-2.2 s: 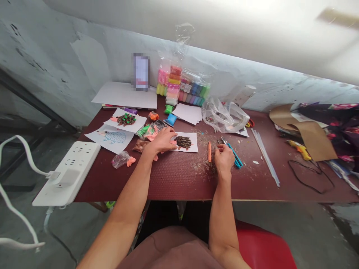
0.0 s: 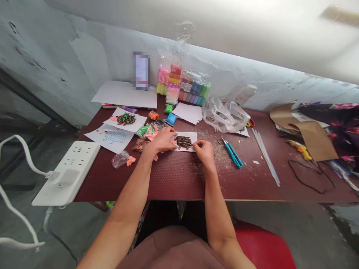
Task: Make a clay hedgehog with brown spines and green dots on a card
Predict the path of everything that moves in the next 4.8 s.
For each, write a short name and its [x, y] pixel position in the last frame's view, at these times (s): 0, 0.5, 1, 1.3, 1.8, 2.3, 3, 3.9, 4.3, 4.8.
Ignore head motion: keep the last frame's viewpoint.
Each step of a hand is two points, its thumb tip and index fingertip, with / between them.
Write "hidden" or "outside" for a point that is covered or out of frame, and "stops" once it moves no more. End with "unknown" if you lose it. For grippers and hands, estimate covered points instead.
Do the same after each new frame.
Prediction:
right hand: [194, 144]/[191, 147] [194, 144]/[191, 149] [206, 144]/[203, 145] [218, 150]/[217, 152] [219, 153]/[216, 153] [201, 140]/[198, 142] [197, 140]/[196, 140] [203, 141]/[198, 139] [202, 139]/[200, 137] [199, 142]/[196, 143]

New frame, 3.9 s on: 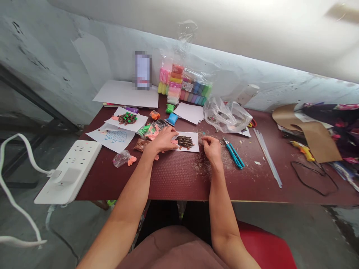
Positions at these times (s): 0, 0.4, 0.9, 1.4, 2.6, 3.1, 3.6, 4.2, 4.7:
short brown twig: [201, 139] [202, 137] [197, 142] [193, 143] hidden hidden hidden hidden hidden
right hand: [204, 141]/[199, 139] [203, 139]/[201, 137] [200, 142]/[197, 143] [196, 142]/[194, 145] [211, 139]/[208, 141] [215, 134]/[212, 132] [209, 136]/[207, 135] [207, 133]/[206, 132] [206, 131]/[204, 132]

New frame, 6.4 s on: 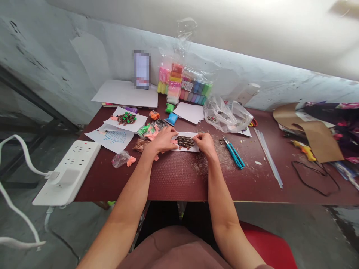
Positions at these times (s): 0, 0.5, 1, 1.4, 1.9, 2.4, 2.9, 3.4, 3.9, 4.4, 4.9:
short brown twig: hidden hidden hidden hidden hidden hidden hidden hidden hidden [216, 132] [208, 135]
right hand: [194, 138]/[193, 142] [193, 139]/[192, 142] [198, 136]/[195, 137] [198, 137]/[190, 134] [198, 139]/[190, 137] [222, 142]/[221, 140] [220, 140]/[219, 139] [217, 138]/[217, 138] [218, 137]/[219, 137] [215, 133]/[213, 133] [207, 135]/[206, 135]

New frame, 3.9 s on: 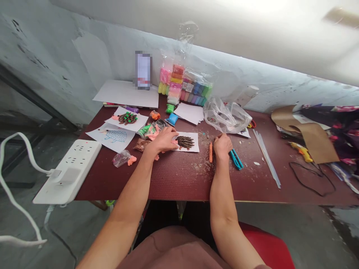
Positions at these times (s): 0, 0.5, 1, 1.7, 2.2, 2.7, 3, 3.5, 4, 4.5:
short brown twig: hidden [216, 133] [208, 136] [198, 137] [194, 140] [192, 139] [191, 139] [191, 139] hidden hidden
right hand: [217, 138]/[219, 138] [215, 134]/[213, 134] [207, 136]/[206, 135] [200, 136]/[199, 137] [196, 140]/[195, 142] [195, 140]/[193, 142] [194, 140]/[193, 144] [194, 141]/[194, 145] [196, 140]/[195, 144] [202, 140]/[199, 141]

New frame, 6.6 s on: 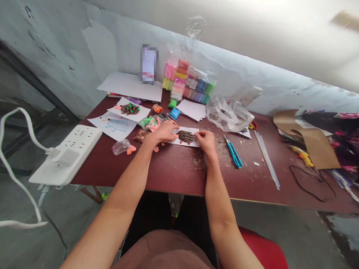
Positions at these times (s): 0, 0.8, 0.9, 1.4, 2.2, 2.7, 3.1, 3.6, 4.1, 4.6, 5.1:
left hand: [175, 136]/[181, 131] [175, 136]/[180, 131] [175, 136]/[180, 131] [175, 136]/[180, 131] [172, 127]/[179, 123] [170, 124]/[178, 122] [170, 124]/[176, 124] [171, 127]/[176, 128] [172, 128]/[176, 129] [167, 116]/[173, 116] [170, 119]/[174, 119]
right hand: [196, 134]/[194, 136] [194, 137]/[195, 142] [192, 140]/[193, 145] [192, 142]/[192, 145] [202, 134]/[200, 134] [200, 129]/[197, 130] [201, 125]/[198, 124] [183, 134]/[179, 134] [181, 134]/[177, 134] [192, 127]/[187, 124] [205, 129]/[202, 129]

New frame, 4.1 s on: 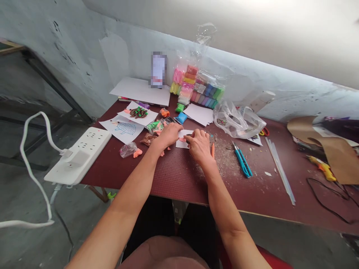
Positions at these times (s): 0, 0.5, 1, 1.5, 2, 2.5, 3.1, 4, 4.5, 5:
green clay in plastic bag: [153, 126] [153, 126] [153, 126] [152, 123] [150, 119] [148, 115] [150, 115] [183, 129] [188, 131] [184, 122]
left hand: [178, 132]/[182, 133] [174, 121]/[180, 120] [177, 124]/[180, 124] [166, 117]/[170, 117] [162, 123]/[164, 119] [160, 123]/[164, 120] [161, 120]/[166, 121] [188, 124]/[188, 116] [192, 136]/[192, 132] [191, 126]/[186, 123]
right hand: [187, 139]/[183, 139] [198, 132]/[193, 129] [212, 135]/[209, 134] [209, 133]/[206, 135] [180, 137]/[180, 141] [177, 138]/[177, 143] [171, 142]/[169, 141] [187, 124]/[185, 130] [194, 122]/[195, 135] [194, 124]/[193, 132]

